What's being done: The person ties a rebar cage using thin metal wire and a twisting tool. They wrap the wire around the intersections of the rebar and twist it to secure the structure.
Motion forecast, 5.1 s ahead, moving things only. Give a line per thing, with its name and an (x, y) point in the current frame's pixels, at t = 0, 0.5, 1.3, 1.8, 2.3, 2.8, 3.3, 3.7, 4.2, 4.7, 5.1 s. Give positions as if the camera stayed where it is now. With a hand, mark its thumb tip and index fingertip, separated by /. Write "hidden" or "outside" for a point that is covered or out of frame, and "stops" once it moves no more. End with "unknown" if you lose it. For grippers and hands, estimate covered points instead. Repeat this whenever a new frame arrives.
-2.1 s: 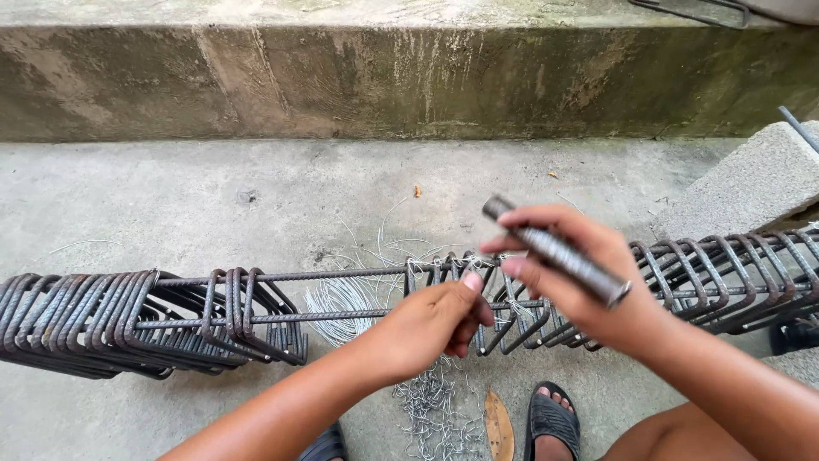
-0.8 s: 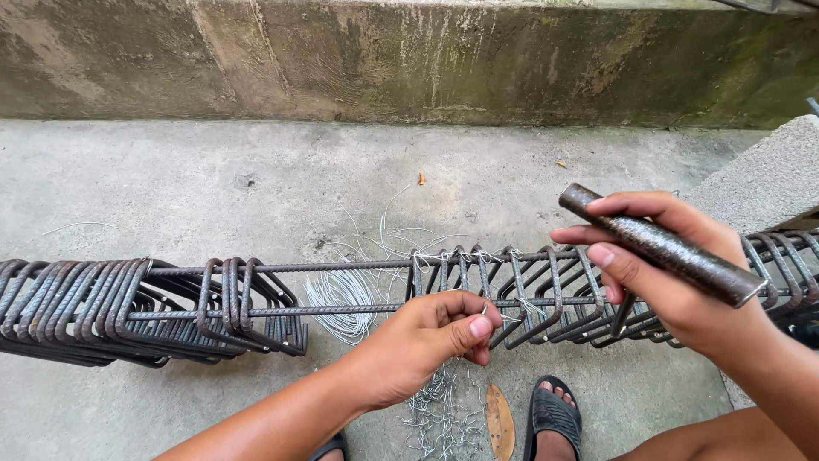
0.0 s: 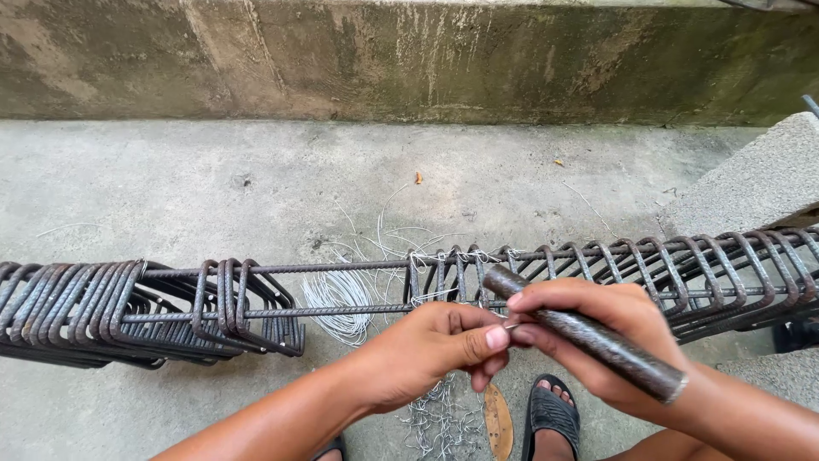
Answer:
T-handled metal twisting tool: (585, 334) (473, 452) (447, 394) stops
short folded tie wire: (509, 327) (402, 349) (433, 394) (463, 396) (499, 398) (491, 392) (485, 405) (487, 373) (488, 355) (488, 330) (489, 313)
left hand: (504, 340)/(514, 360) (377, 360)/(367, 387) (385, 390)/(385, 395) (474, 410)/(466, 408) (477, 389)/(469, 383) (465, 394)/(460, 389) (450, 414)/(445, 417) (447, 376)/(450, 392) (471, 367)/(455, 384) (475, 340)/(478, 373) (485, 301)/(490, 339)
right hand: (530, 340)/(519, 309) outside (451, 433)/(447, 448) (531, 447)/(520, 449) (515, 422)/(504, 405) (511, 404)/(501, 397) (507, 413)/(498, 399) (509, 353)/(492, 348) (510, 357)/(508, 365) (506, 325)/(507, 326) (488, 325)/(507, 309)

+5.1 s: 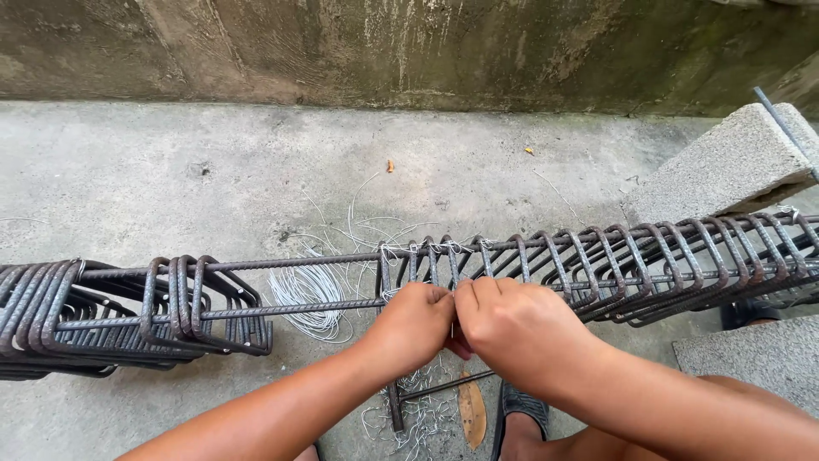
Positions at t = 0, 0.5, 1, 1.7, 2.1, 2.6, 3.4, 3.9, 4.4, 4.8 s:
short folded tie wire: (463, 310) (465, 287) (519, 326) (514, 344) (532, 332) (520, 346) (506, 355) (438, 365) (389, 313) (391, 312)
rectangular rebar stirrup: (202, 301) (202, 301) (190, 296) (209, 293) (223, 293) (357, 287) (351, 291) (351, 293) (355, 290) (344, 297)
left hand: (459, 297)/(465, 336) (463, 286)/(472, 317) (218, 342)/(225, 256) (214, 345)/(213, 246) (241, 334)/(229, 241) (361, 333)/(357, 241) (365, 329)/(360, 243) (368, 324)/(355, 238) (349, 335)/(353, 243) (330, 327)/(332, 272)
right hand: (462, 322)/(481, 305) (483, 296)/(489, 293) (542, 320)/(539, 317) (536, 345)/(550, 338) (548, 333)/(577, 332) (531, 343)/(557, 341) (528, 351)/(530, 353) (461, 367)/(462, 370) (404, 337)/(401, 333) (400, 329)/(402, 322)

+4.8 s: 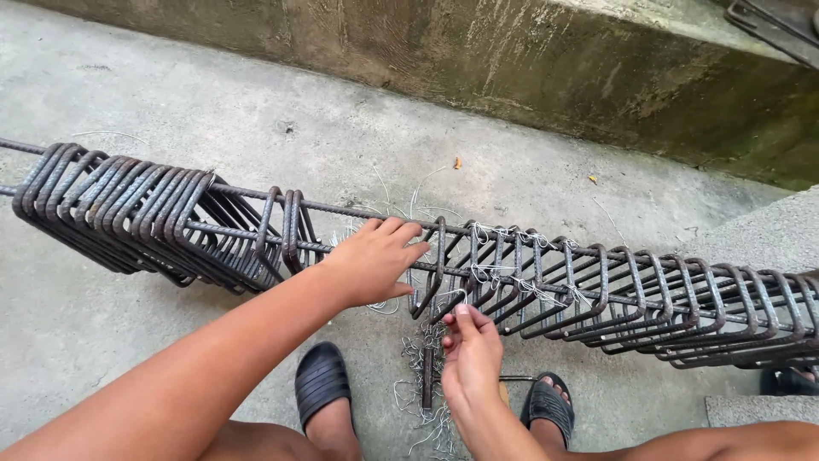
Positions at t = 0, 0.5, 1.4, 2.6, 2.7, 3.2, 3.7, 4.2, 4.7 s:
short folded tie wire: (458, 293) (453, 296) (435, 281) (433, 265) (433, 264) (432, 262) (433, 261) (435, 271) (434, 272)
left hand: (407, 289)/(422, 240) (405, 280)/(407, 252) (416, 287)/(420, 251) (431, 272)/(425, 272) (430, 272)/(424, 272) (430, 271)/(427, 272) (431, 268)/(428, 269) (427, 277)/(430, 275) (430, 288)/(429, 277)
right hand: (464, 311)/(465, 306) (458, 305)/(458, 301) (442, 280)/(437, 288) (452, 296)/(445, 258) (454, 292)/(443, 252) (444, 292)/(439, 253) (443, 292)/(439, 252) (439, 280)/(447, 263) (439, 274)/(447, 263)

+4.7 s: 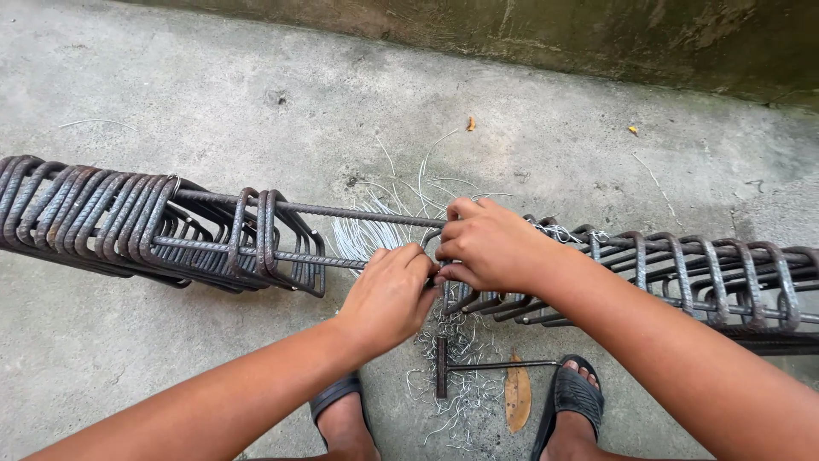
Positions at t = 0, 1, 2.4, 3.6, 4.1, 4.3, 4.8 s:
T-handled metal twisting tool: (471, 366) (465, 365) (620, 365) (632, 374) (639, 354) (635, 354) (604, 365)
rectangular rebar stirrup: (433, 246) (455, 266) stops
left hand: (431, 291)/(429, 278) (436, 275)/(425, 272) (432, 263)/(428, 265) (448, 282)/(433, 264) stops
right hand: (442, 273)/(451, 258) (434, 384)/(452, 370) (681, 397)/(658, 373) (645, 408)/(706, 318) (687, 397)/(733, 332) (685, 414)/(694, 355) (726, 423)/(686, 434)

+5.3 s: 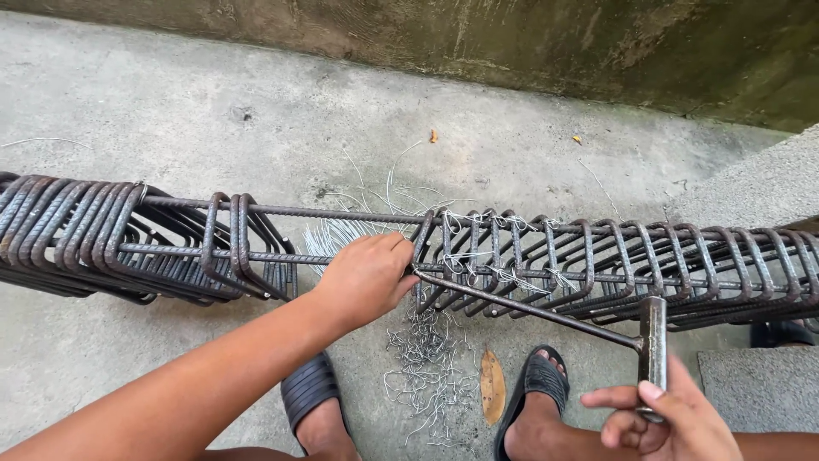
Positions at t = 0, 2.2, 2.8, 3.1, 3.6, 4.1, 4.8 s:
T-handled metal twisting tool: (582, 327) (539, 384) (540, 403) (530, 404) (535, 407) (542, 396) (563, 377)
left hand: (414, 277)/(399, 264) (393, 291)/(410, 272) (404, 279)/(410, 269) (403, 278)/(405, 270) (406, 276)/(405, 269) (404, 273)/(404, 266) (394, 274)/(404, 262)
right hand: (652, 391)/(643, 342) (618, 435)/(621, 460) (619, 450)/(575, 422) outside/(516, 386) outside/(507, 388) outside/(509, 370) (610, 440)/(534, 352)

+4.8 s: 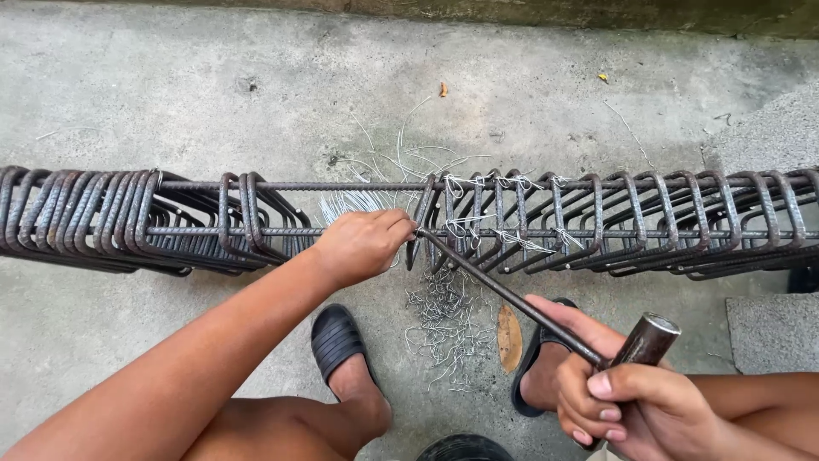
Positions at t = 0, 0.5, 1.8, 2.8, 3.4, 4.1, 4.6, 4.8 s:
T-handled metal twisting tool: (557, 329) (543, 347) (577, 315) (555, 251) (582, 254) (579, 280) (562, 327) (554, 331)
left hand: (400, 234)/(410, 221) (410, 233)/(405, 230) (421, 257)/(402, 239) (420, 262)/(402, 237) (405, 242)/(405, 237) stops
right hand: (596, 387)/(531, 307) (572, 425)/(516, 317) (611, 364)/(553, 304) (692, 278)/(572, 244) (633, 275)/(589, 250) (625, 327)/(574, 269) (598, 401)/(549, 320) (597, 401)/(548, 322)

